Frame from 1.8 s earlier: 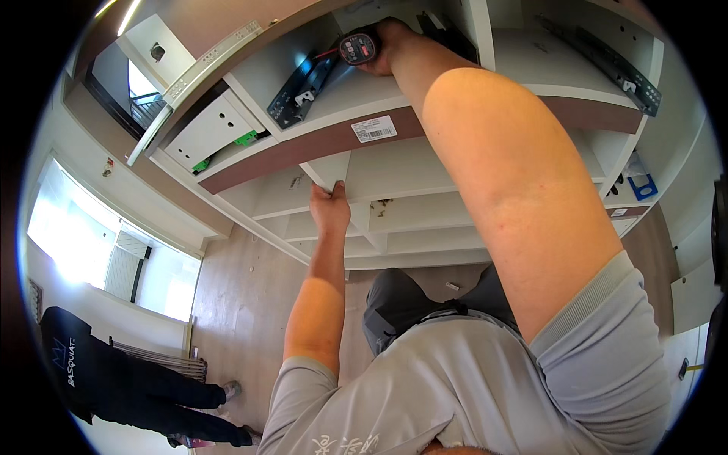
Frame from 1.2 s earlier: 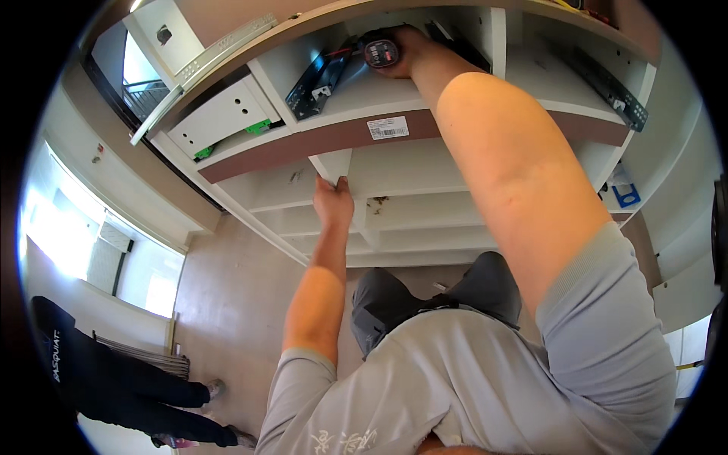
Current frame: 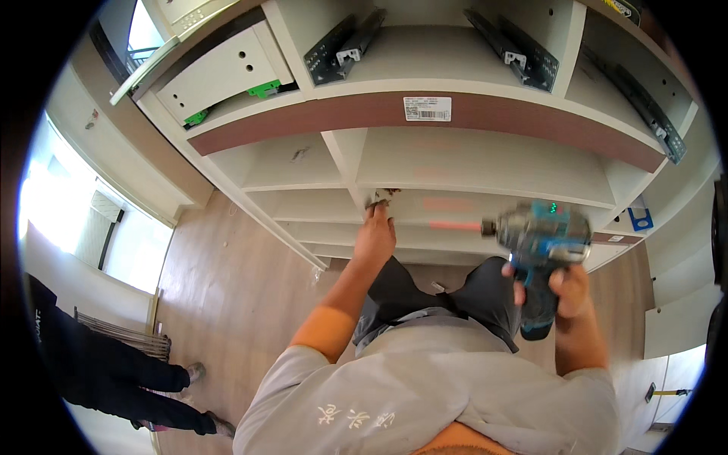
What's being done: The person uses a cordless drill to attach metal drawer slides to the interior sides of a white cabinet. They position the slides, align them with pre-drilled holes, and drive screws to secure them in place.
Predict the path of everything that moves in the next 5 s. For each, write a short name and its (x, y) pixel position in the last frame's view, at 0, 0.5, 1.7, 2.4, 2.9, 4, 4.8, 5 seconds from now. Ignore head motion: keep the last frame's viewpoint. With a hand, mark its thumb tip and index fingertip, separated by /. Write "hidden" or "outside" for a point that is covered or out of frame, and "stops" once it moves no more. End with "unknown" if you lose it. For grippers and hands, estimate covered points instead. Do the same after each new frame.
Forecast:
blue and black cordless drill: (541, 250) (517, 287) (504, 298) (425, 202) (416, 50) (440, 19) (445, 16) (448, 17)
small screw: hidden hidden (444, 268) (500, 51) hidden hidden hidden hidden
left hand: (389, 220)/(383, 208) (385, 211)/(381, 207) (439, 263)/(446, 266) (440, 267)/(457, 175) (395, 29)/(435, 31) (418, 2)/outside outside outside
right hand: (559, 276)/(524, 240) (519, 302)/(506, 282) (504, 318)/(502, 286) (487, 268)/(519, 206) (585, 66)/(591, 50) (551, 63)/(561, 69) (551, 62)/(563, 80) (549, 64)/(566, 90)

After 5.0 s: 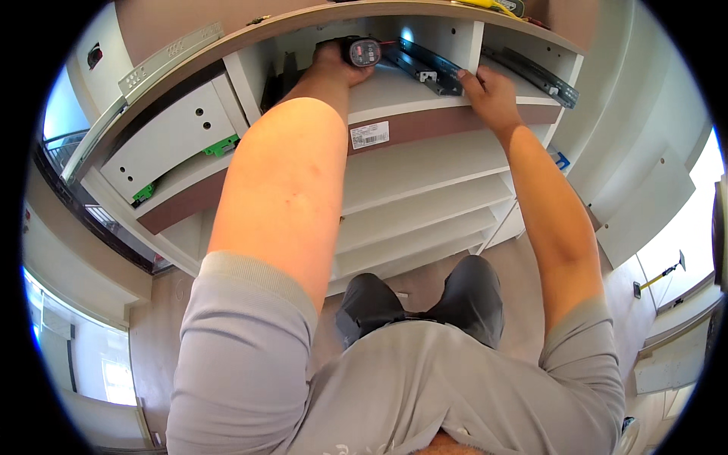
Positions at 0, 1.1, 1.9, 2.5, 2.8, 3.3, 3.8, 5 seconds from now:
blue and black cordless drill: (359, 51) (398, 134) (459, 296) (491, 271) (498, 259) (491, 246) (483, 253) (454, 161)
left hand: (340, 37)/(352, 30) (404, 133)/(419, 118) (350, 241)/(340, 222) (315, 234)/(306, 227) (314, 238)/(304, 229) (411, 268)/(405, 263) (435, 273)/(426, 263) (258, 187)/(246, 172)
right hand: (456, 73)/(472, 89) (498, 159)/(484, 131) (448, 319)/(453, 310) (488, 288)/(483, 271) (499, 278)/(492, 266) (496, 265)/(480, 255) (491, 272)/(480, 263) (470, 168)/(450, 144)

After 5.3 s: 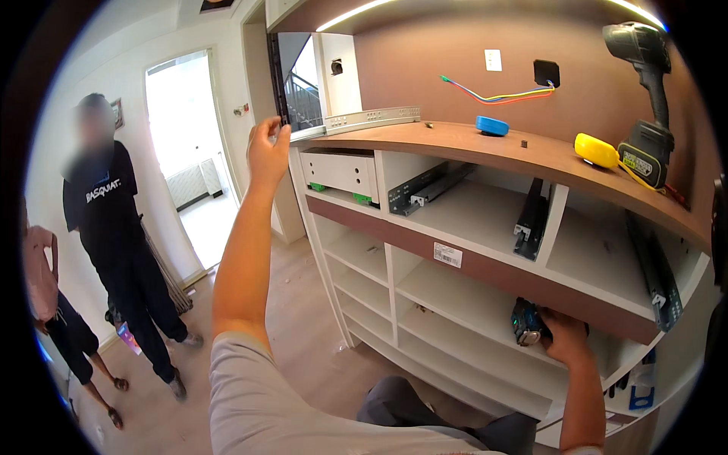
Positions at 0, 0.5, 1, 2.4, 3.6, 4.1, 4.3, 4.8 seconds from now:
metal drawer slide: (358, 121) (364, 119) (314, 102) (452, 408) (613, 323) (595, 302) (588, 294) (569, 274)
left hand: (293, 127)/(284, 120) (351, 123)/(340, 119) (287, 123)/(278, 120) (290, 398)/(252, 335) (467, 398)/(479, 389) (400, 389)/(404, 381) (385, 393)/(389, 385) (393, 397)/(398, 391)
right hand: (546, 340)/(541, 307) (540, 402)/(547, 386) (517, 414)/(517, 405) (479, 410)/(470, 392) (578, 336)/(581, 308) unknown

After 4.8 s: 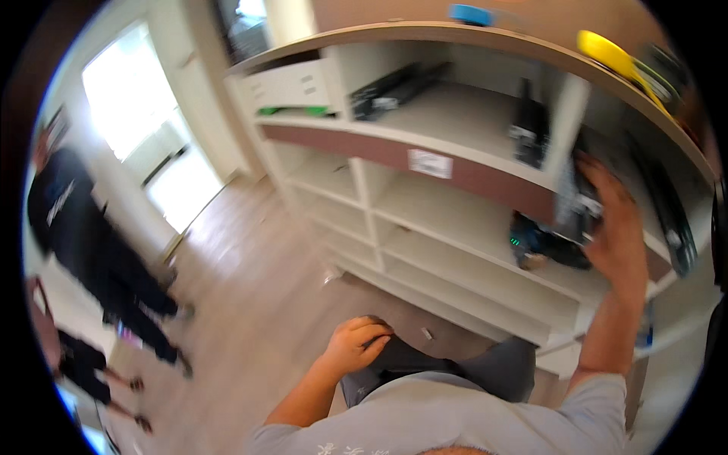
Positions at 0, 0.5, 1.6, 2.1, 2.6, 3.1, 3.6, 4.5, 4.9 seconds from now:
blue and black cordless drill: (541, 243) (541, 243) (541, 243) (521, 244) (584, 364) (649, 254) (645, 241) (641, 235) (640, 235)
metal drawer slide: (578, 193) (578, 155) (567, 137) stops
small screw: hidden hidden hidden hidden (546, 275) (621, 166) (604, 164) stops
left hand: (387, 338)/(391, 332) (505, 221)/(499, 174) (536, 158)/(528, 148) (535, 155)/(525, 145) (542, 156)/(532, 146) (537, 156)/(528, 145) (539, 158)/(531, 150) (536, 155)/(525, 143) (536, 157)/(527, 150)
right hand: (588, 220)/(586, 167) (573, 217)/(588, 163) (564, 288)/(574, 259) (543, 252)/(542, 222) (578, 381)/(593, 341) (660, 278)/(633, 245) (657, 248)/(629, 231) (656, 244)/(626, 229) (653, 243)/(625, 230)

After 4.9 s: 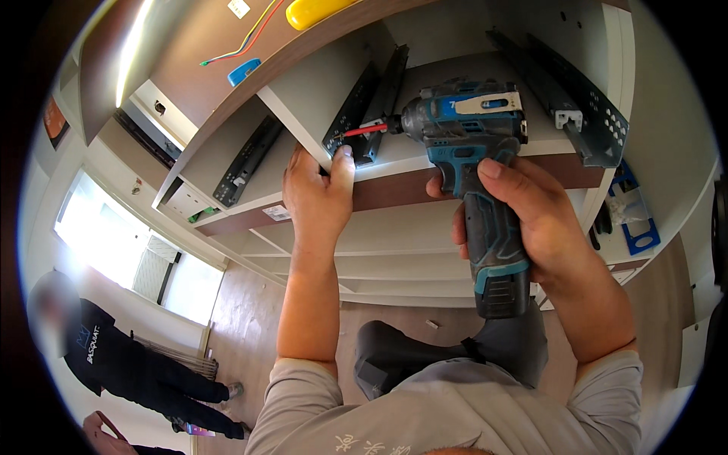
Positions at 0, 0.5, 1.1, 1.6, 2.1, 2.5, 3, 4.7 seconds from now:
blue and black cordless drill: (475, 157) (469, 150) (464, 147) (465, 158) (480, 156) (491, 164) (478, 162) (480, 163)
right hand: (487, 158)/(452, 165) (472, 155)/(446, 165) (462, 150)/(440, 155) (437, 151)/(436, 162) (456, 153)/(450, 153) (473, 157)/(457, 155) (458, 161)/(443, 159) (467, 141)/(443, 161)

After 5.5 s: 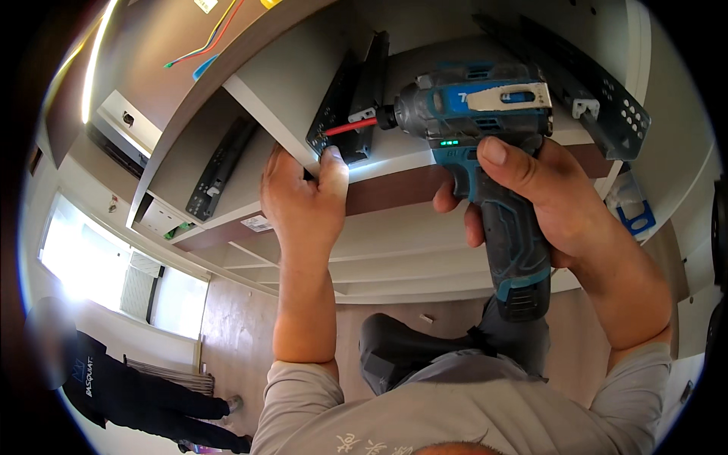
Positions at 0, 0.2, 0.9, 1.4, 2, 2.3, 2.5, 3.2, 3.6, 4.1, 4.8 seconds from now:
blue and black cordless drill: (489, 154) (487, 156) (489, 155) (488, 156) (503, 156) (499, 155) (497, 154) (487, 137) (480, 134) (478, 145) (532, 272)
metal drawer slide: (349, 102) (348, 102) (349, 105) (349, 103) (348, 100) (347, 99) (348, 99) (348, 100) (348, 103) (348, 99) (364, 98)
left hand: (329, 157)/(319, 147) (328, 157)/(320, 147) (336, 153)/(322, 148) (331, 152)/(320, 148) (327, 153)/(316, 146) (321, 150)/(309, 143) (327, 152)/(314, 147) (326, 150)/(315, 145) (327, 151)/(317, 148) (337, 156)/(319, 149) (292, 232)/(255, 201)
right hand: (483, 131)/(446, 149) (483, 131)/(446, 148) (477, 144)/(452, 145) (470, 158)/(453, 162) (487, 157)/(460, 157) (486, 159)/(459, 158) (481, 157)/(454, 155) (467, 120)/(450, 152) (456, 122)/(442, 151) (466, 139)/(441, 145) (528, 300)/(516, 252)

